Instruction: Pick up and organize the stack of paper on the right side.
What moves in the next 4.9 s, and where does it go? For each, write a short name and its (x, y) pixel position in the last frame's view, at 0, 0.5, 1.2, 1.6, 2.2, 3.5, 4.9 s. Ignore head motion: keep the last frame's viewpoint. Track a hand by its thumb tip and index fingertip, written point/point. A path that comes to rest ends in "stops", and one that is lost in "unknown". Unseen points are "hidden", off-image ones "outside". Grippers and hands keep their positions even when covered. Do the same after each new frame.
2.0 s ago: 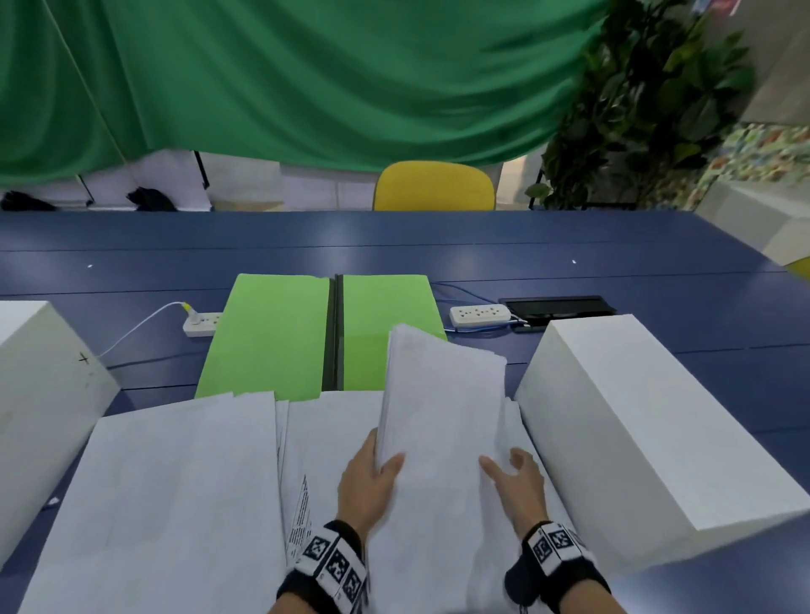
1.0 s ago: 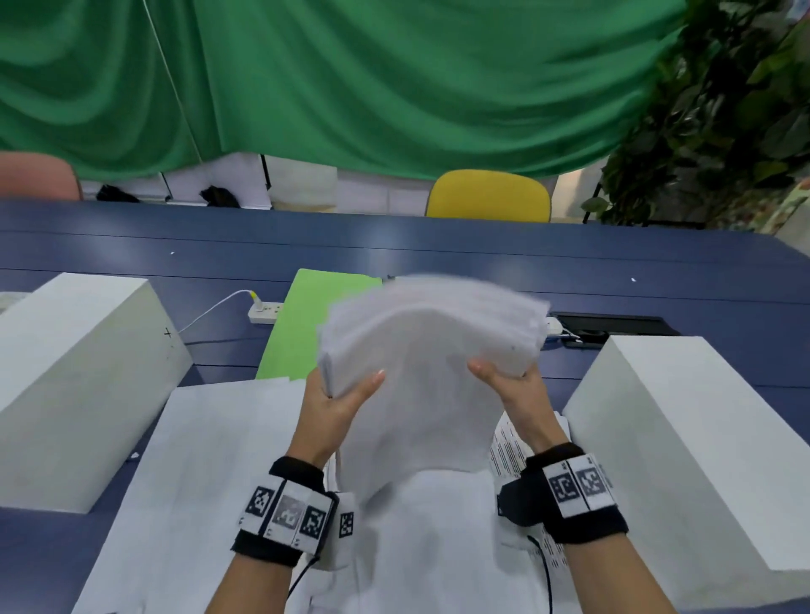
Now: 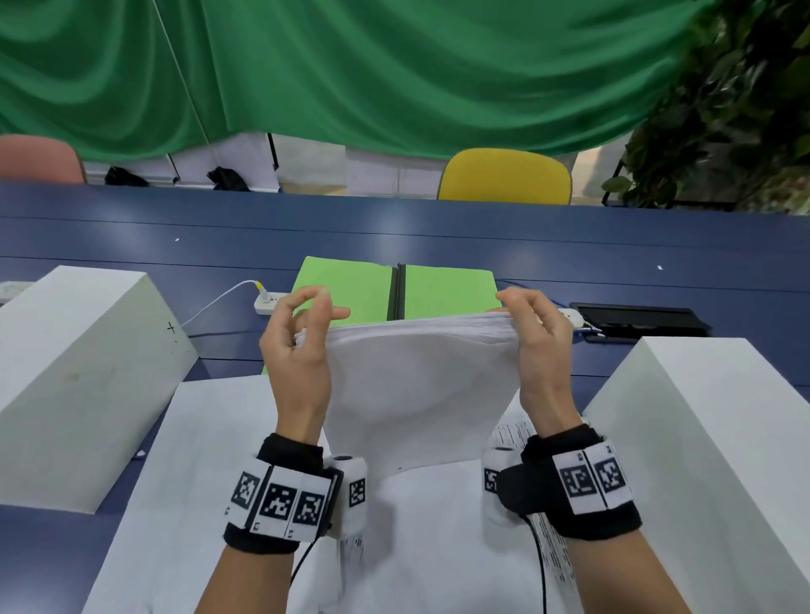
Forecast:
stack of white paper: (421, 390) (416, 384) (462, 498) (459, 501) (430, 495) (473, 461) (462, 499)
left hand: (322, 293)/(327, 293) (383, 392)/(348, 373) (363, 481)/(355, 469) (363, 475)/(367, 469) (380, 453)/(358, 458) (370, 446)/(361, 443) (376, 473)/(369, 458)
right hand: (506, 292)/(496, 300) (453, 388)/(466, 374) (506, 470)/(514, 466) (510, 466)/(516, 462) (470, 471)/(475, 462) (517, 431)/(512, 429) (510, 466)/(518, 463)

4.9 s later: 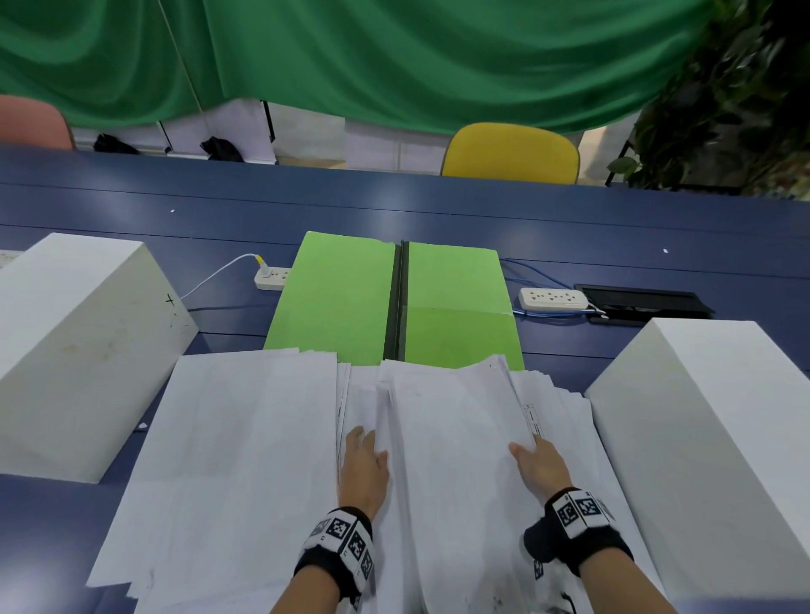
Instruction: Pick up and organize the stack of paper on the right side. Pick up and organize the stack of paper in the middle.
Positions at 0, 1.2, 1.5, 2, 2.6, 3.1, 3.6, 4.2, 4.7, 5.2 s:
stack of white paper: (463, 475) (463, 473) (458, 471) (455, 458) (469, 323) (446, 346) (422, 376) (303, 457) (298, 461) (344, 340)
left hand: (380, 448)/(372, 433) (390, 450)/(382, 424) (378, 462)/(360, 423) (413, 438)/(397, 393) (402, 344)/(383, 329) (385, 311)/(371, 298) (374, 399)/(367, 394) (206, 455)/(184, 453) (264, 437)/(238, 439) (278, 375)/(264, 350)
right hand: (511, 444)/(519, 440) (510, 443)/(516, 439) (505, 443)/(512, 441) (488, 443)/(491, 439) (495, 331)/(490, 324) (493, 318)/(510, 299) (470, 393)/(469, 389) (358, 461)/(364, 463) (328, 446)/(354, 429) (377, 370)/(396, 357)

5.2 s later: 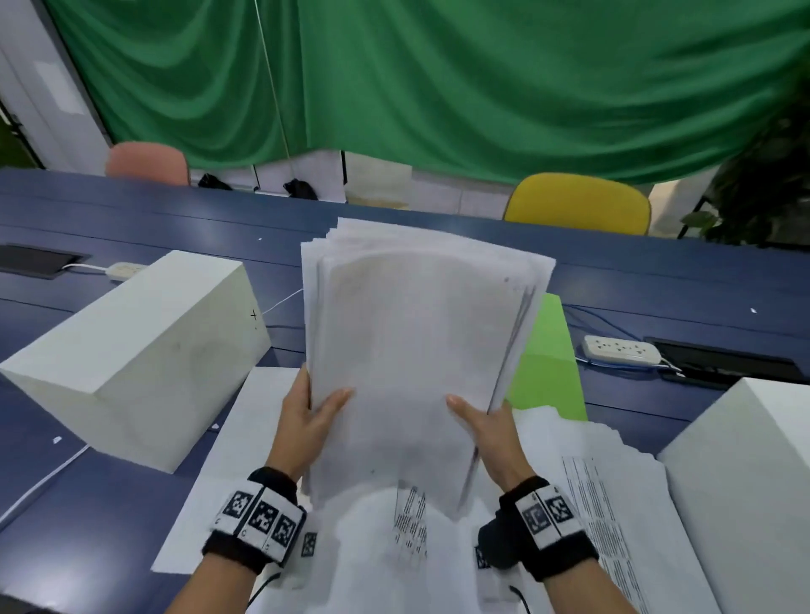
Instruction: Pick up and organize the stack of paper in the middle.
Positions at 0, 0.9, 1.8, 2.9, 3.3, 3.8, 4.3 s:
stack of white paper: (411, 365) (395, 410) (382, 466) (393, 483) (389, 485) (363, 476) (345, 315)
left hand: (349, 390)/(340, 365) (350, 406)/(357, 404) (285, 483)/(286, 495) (309, 467)/(307, 457) (305, 464)/(302, 437) (315, 462)/(311, 437) (261, 360)/(248, 346)
right hand: (441, 397)/(457, 389) (440, 418)/(444, 416) (430, 457)/(438, 461) (440, 470)/(444, 465) (439, 470)/(444, 465) (403, 475)/(425, 460) (384, 359)/(391, 358)

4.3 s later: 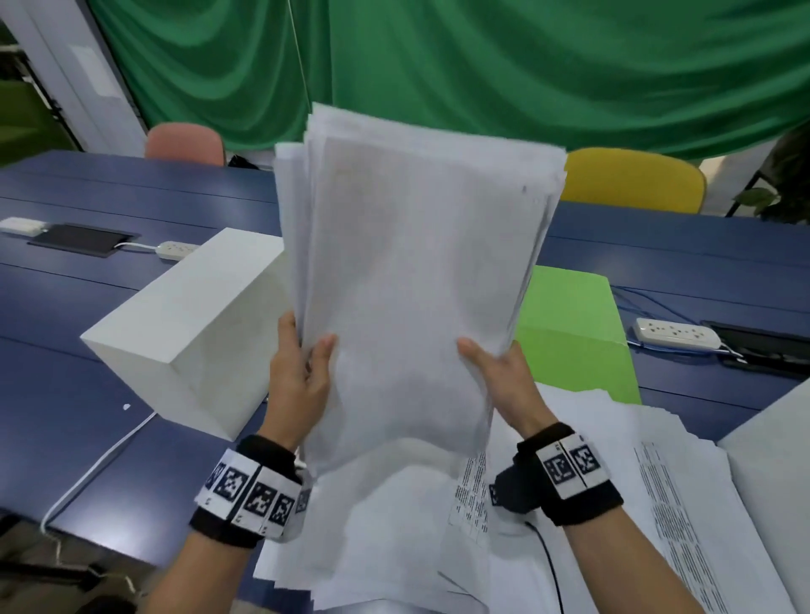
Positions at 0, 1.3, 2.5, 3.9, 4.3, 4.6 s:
stack of white paper: (411, 291) (445, 434) (444, 458) (414, 450) (393, 325) (403, 296)
left hand: (331, 335)/(318, 320) (343, 396)/(339, 393) (342, 422)/(349, 418) (371, 426)/(369, 411) (331, 348)/(314, 333) (338, 330)/(303, 312)
right hand: (452, 335)/(454, 335) (487, 421)/(487, 419) (490, 440)/(495, 441) (447, 440)/(466, 430) (443, 348)/(445, 340) (457, 327)/(463, 315)

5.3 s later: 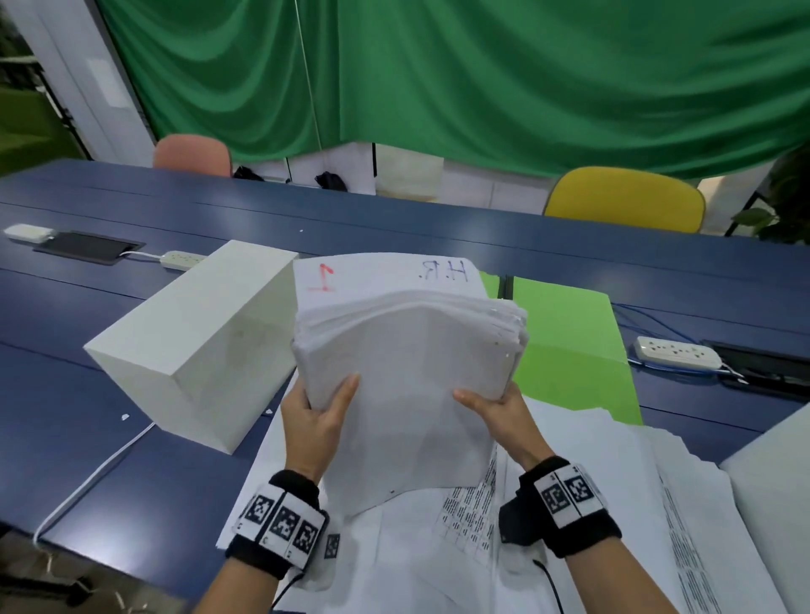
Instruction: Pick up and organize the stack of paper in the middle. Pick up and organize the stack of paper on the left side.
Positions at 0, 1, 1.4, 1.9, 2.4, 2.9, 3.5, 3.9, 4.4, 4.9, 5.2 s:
stack of white paper: (408, 386) (406, 392) (436, 460) (433, 481) (432, 481) (435, 485) (442, 478) (439, 473) (438, 473) (438, 551) (450, 471)
white sheets with a red smudge: (281, 462) (281, 462) (281, 462) (324, 442) (326, 435) (341, 289) (438, 459) (441, 455) (438, 458) hidden hidden
sheets with a printed table: hidden hidden hidden hidden hidden (324, 441) (324, 441) (324, 441) (350, 406) (439, 413) (446, 447)
left hand: (355, 385)/(344, 364) (360, 376)/(342, 358) (297, 452)/(269, 446) (286, 458)/(271, 450) (299, 431)/(295, 450) (275, 324)/(279, 313) (392, 456)/(374, 421) (327, 437)/(286, 427) (299, 424)/(290, 427) (383, 414)/(379, 402) (417, 462)/(376, 425)
right hand: (451, 391)/(457, 376) (452, 390)/(454, 382) (479, 428)/(480, 427) (477, 444)/(485, 448) (478, 444)/(485, 448) (477, 444)/(480, 447) (488, 422)/(476, 444) (482, 459)/(484, 450) (487, 460)/(484, 449) (477, 454)/(479, 452) (477, 443)/(479, 447)

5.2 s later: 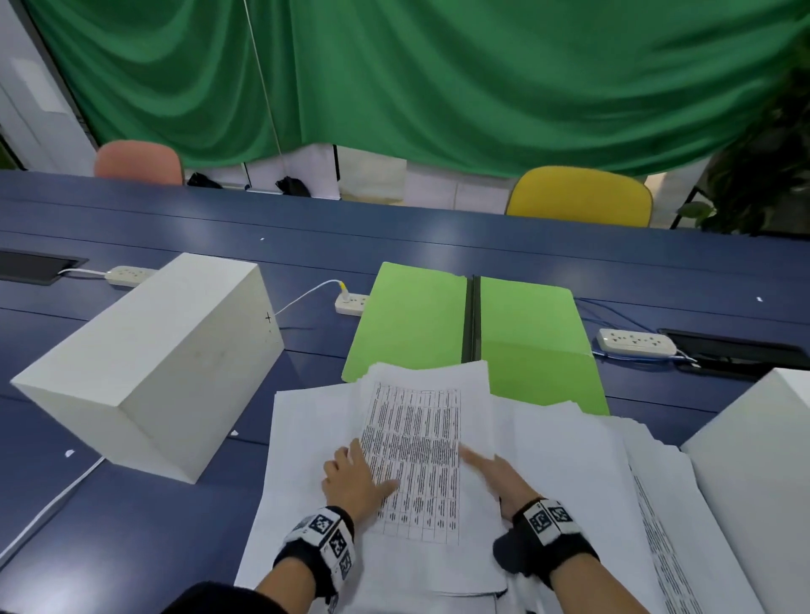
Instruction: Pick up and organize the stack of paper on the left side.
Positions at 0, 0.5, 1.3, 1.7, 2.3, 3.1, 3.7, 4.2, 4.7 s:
stack of white paper: (428, 479) (422, 343) (447, 419) (451, 464) (452, 463) (453, 470) (458, 452) (451, 386) (435, 383)
sheets with a printed table: (420, 462) (425, 335) (444, 415) (450, 458) (452, 460) hidden hidden hidden hidden
blank white sheet: (304, 462) (304, 462) (304, 462) (304, 462) (339, 461) (456, 447) (470, 435) hidden hidden
left hand: (395, 472)/(350, 437) (364, 352)/(352, 327) (330, 413)/(326, 411) (296, 481)/(265, 472) (282, 434)/(284, 432) (390, 424)/(391, 413) (410, 413)/(387, 394) (398, 363)/(373, 330) (394, 384)/(363, 356)
right hand: (454, 447)/(456, 450) (477, 369)/(480, 355) (495, 412)/(495, 402) (492, 458)/(503, 456) (495, 457)/(504, 454) (495, 455)/(498, 457) (508, 448)/(504, 427) (524, 379)/(512, 351) (466, 390)/(479, 383)

